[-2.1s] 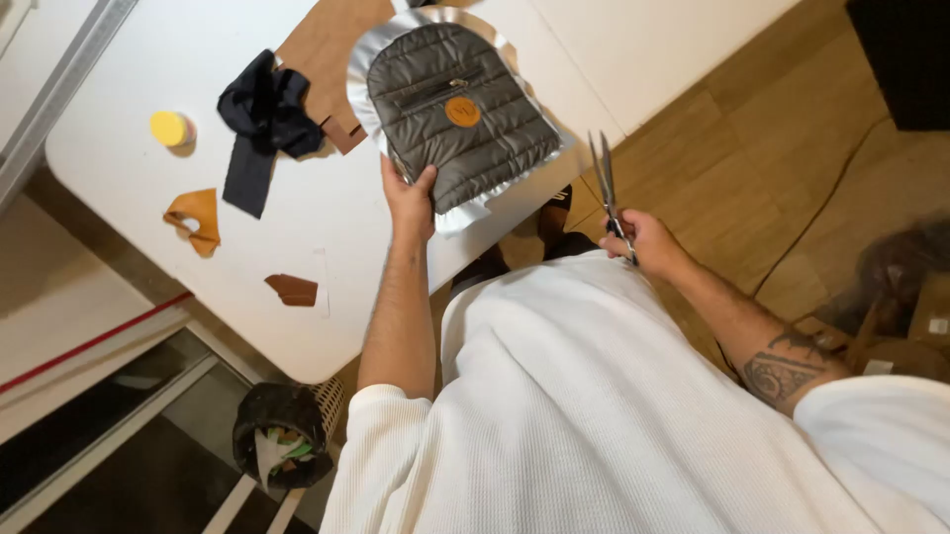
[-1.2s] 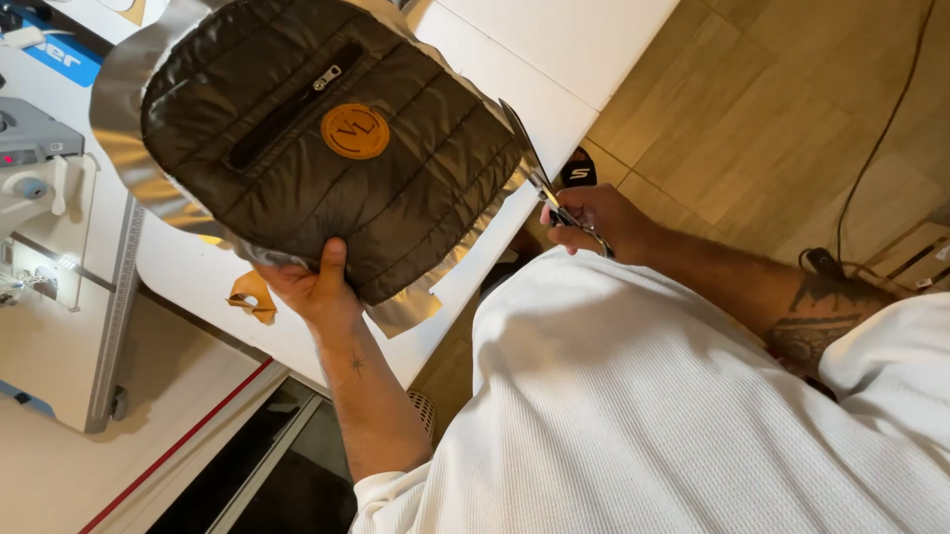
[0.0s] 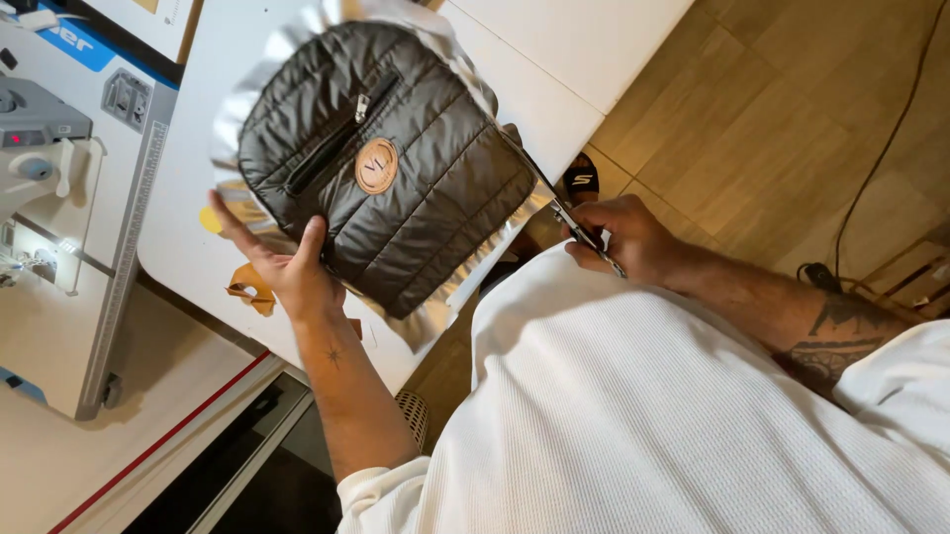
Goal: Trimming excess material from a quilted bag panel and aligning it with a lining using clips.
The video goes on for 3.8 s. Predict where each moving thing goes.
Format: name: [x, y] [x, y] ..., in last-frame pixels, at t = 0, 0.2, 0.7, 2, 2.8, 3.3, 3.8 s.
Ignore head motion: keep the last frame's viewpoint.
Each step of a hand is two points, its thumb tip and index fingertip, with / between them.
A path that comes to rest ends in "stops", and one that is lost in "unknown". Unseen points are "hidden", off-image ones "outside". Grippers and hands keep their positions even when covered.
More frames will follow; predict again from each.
quilted bag panel with round leather logo: [380, 166] [358, 161] [327, 178] [318, 187] [336, 184] [364, 189] [354, 195]
large metal scissors: [558, 203] [563, 204] [552, 204] [549, 211] [554, 202] [555, 184] [551, 185]
left hand: [319, 211]/[201, 198] [314, 229]/[204, 229] [291, 255]/[198, 259] [267, 297]/[172, 298] [285, 282]/[176, 286] [306, 281]/[201, 277] [295, 274]/[193, 266]
right hand: [570, 243]/[578, 241] [571, 248]/[577, 245] [565, 243]/[571, 239] [564, 254]/[576, 246] [562, 236]/[580, 242] [566, 224]/[571, 225] [556, 225]/[574, 227]

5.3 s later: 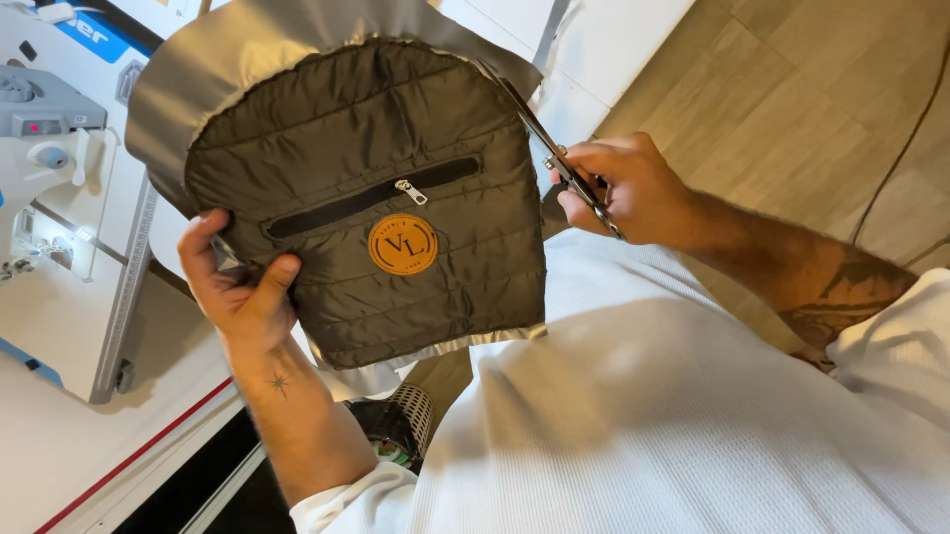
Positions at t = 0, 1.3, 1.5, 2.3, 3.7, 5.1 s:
quilted bag panel with round leather logo: [371, 205] [367, 249] [363, 244] [367, 261] [371, 288] [343, 132]
large metal scissors: [554, 154] [557, 174] [557, 173] [529, 158] [535, 173] [435, 213]
left hand: [289, 257]/[210, 224] [271, 272]/[225, 218] [270, 271]/[228, 216] [279, 282]/[241, 229] [300, 289]/[299, 225] [389, 204]/[436, 146]
right hand: [561, 195]/[558, 183] [584, 212]/[579, 208] [583, 223]/[570, 204] [548, 185]/[538, 179] [552, 201]/[548, 181] [444, 235]/[446, 220]

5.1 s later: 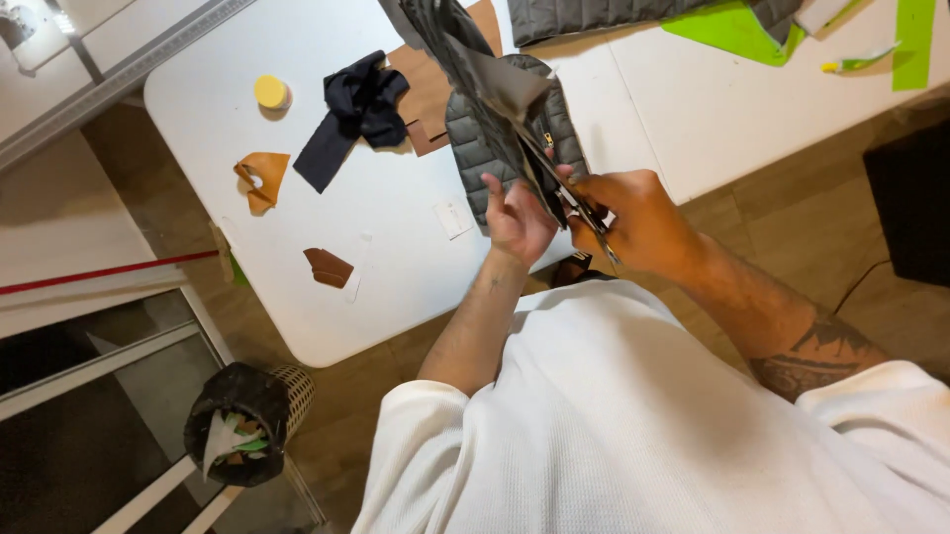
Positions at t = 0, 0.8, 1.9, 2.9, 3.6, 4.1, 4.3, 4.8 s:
quilted bag panel with round leather logo: [482, 89] [470, 105] [405, 54] [410, 66] [426, 68] [440, 81] [433, 84] [421, 89]
large metal scissors: [572, 200] [622, 162] [612, 153] [634, 176] [641, 189] [648, 200] [648, 199] [638, 217]
left hand: [481, 174]/[550, 150] [454, 165]/[427, 144] [410, 178]/[359, 154] [404, 194]/[349, 157] [409, 194]/[352, 148] [415, 181]/[366, 145] [408, 191]/[355, 158] [398, 192]/[351, 154]
right hand: [565, 223]/[580, 211] [607, 209]/[599, 206] [584, 199]/[584, 206] [619, 224]/[621, 227] [627, 249]/[638, 250] [632, 253]/[647, 259] [633, 248]/[650, 259] [632, 262]/[650, 267]

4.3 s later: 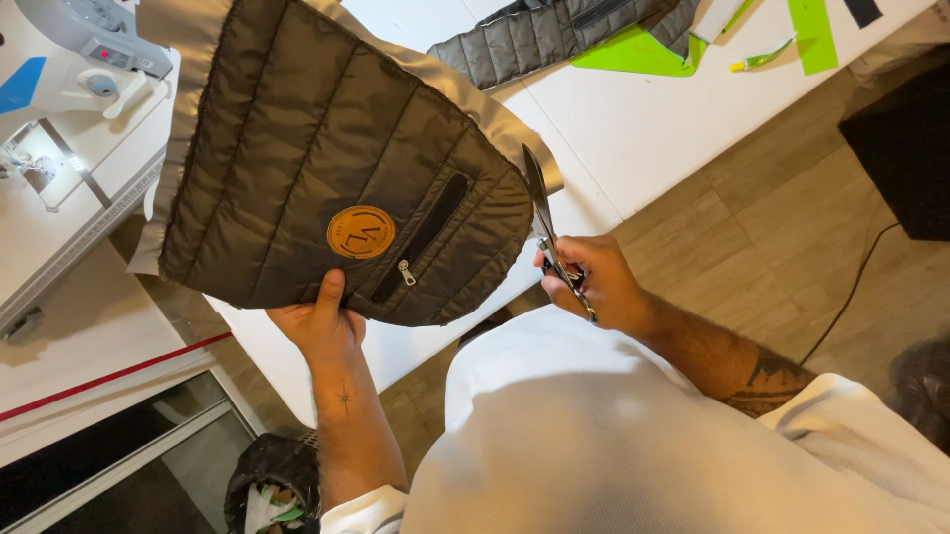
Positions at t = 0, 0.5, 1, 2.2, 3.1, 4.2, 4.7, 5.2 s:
quilted bag panel with round leather logo: [338, 175] [312, 187] [338, 197] [380, 215] [405, 231] [416, 254] [412, 266] [393, 286]
large metal scissors: [545, 234] [544, 251] [552, 254] [553, 244] [557, 237] [568, 213] [584, 202] [593, 234]
left hand: [334, 267]/[282, 249] [309, 274]/[262, 252] [327, 281]/[292, 259] [346, 280]/[318, 253] [368, 278]/[346, 254] [374, 293]/[349, 254] [359, 293]/[341, 249] [318, 311]/[316, 263]
right hand: [541, 281]/[561, 287] [547, 293]/[566, 294] [552, 292]/[563, 288] [559, 281]/[573, 283] [555, 277]/[567, 280] [557, 246]/[575, 246] [585, 240]/[599, 235] [614, 265]/[609, 254]

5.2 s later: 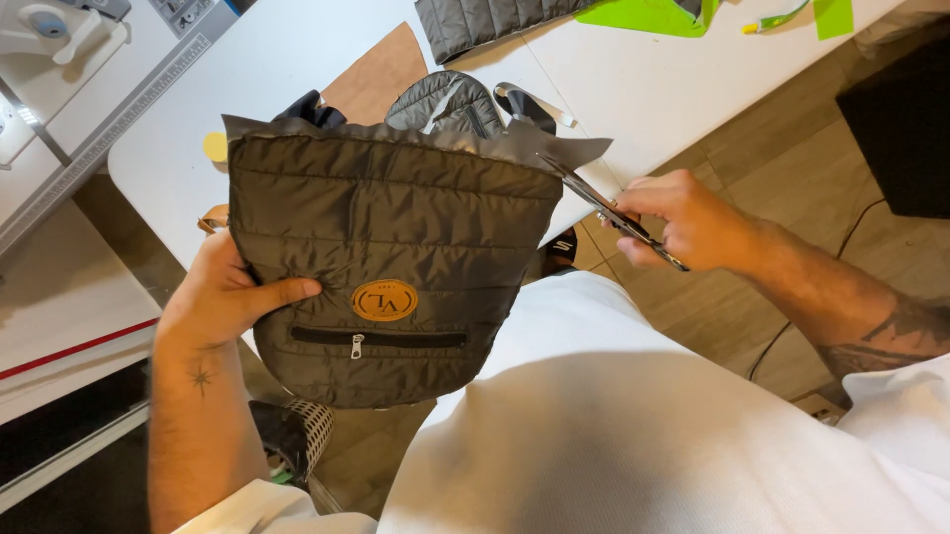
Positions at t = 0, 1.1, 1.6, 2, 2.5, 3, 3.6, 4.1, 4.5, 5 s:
quilted bag panel with round leather logo: [389, 260] [407, 276] [413, 273] [429, 264] [438, 267] [450, 269] [443, 274] [412, 292] [312, 265] [385, 303]
large metal scissors: [601, 208] [589, 226] [589, 224] [582, 210] [579, 207] [567, 195] [566, 187] [570, 190] [648, 115] [490, 211]
left hand: [309, 287]/[305, 235] [330, 297]/[339, 249] [335, 291]/[352, 242] [370, 274]/[384, 228] [386, 276]/[405, 227] [404, 277]/[429, 226] [423, 242]/[424, 236] [404, 259]/[387, 260] [279, 264]/[271, 271] [348, 302]/[345, 303]
right hand: [622, 241]/[617, 229] [626, 248]/[626, 242] [607, 243]/[617, 239] [595, 235]/[586, 219] [589, 234]/[586, 215] [585, 222]/[585, 211] [586, 217]/[579, 201] [598, 206]/[593, 198] [635, 150]/[652, 138] [505, 233]/[496, 204]

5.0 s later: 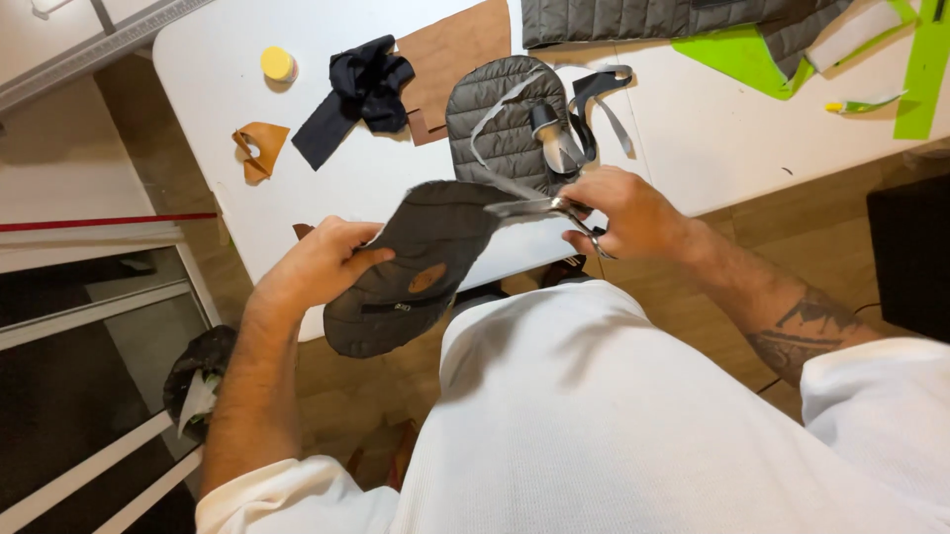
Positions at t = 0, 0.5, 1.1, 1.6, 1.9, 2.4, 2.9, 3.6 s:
quilted bag panel with round leather logo: [413, 267] [423, 283] [425, 289] [426, 290] [403, 231] [359, 232] [373, 231] [368, 219]
large metal scissors: [555, 206] [524, 207] [546, 210] [533, 226] [662, 101] [699, 166] [686, 160] [686, 160]
gray lining scrap strips: [573, 122] [573, 122] [573, 122] [573, 122] [573, 122] [573, 122] [561, 139] [537, 241]
left hand: [384, 256]/[381, 255] [418, 267]/[407, 267] [425, 273]/[416, 270] [429, 275]/[422, 271] [344, 212]/[348, 184] [330, 249]/[333, 244] [352, 258]/[325, 258] [518, 181]/[521, 174]
right hand: [559, 232]/[559, 201] [548, 223]/[545, 191] [577, 231]/[579, 204] [563, 239]/[568, 215] [643, 134]/[649, 118] [682, 198]/[714, 169] [576, 133]/[567, 128] [560, 251]/[551, 243]

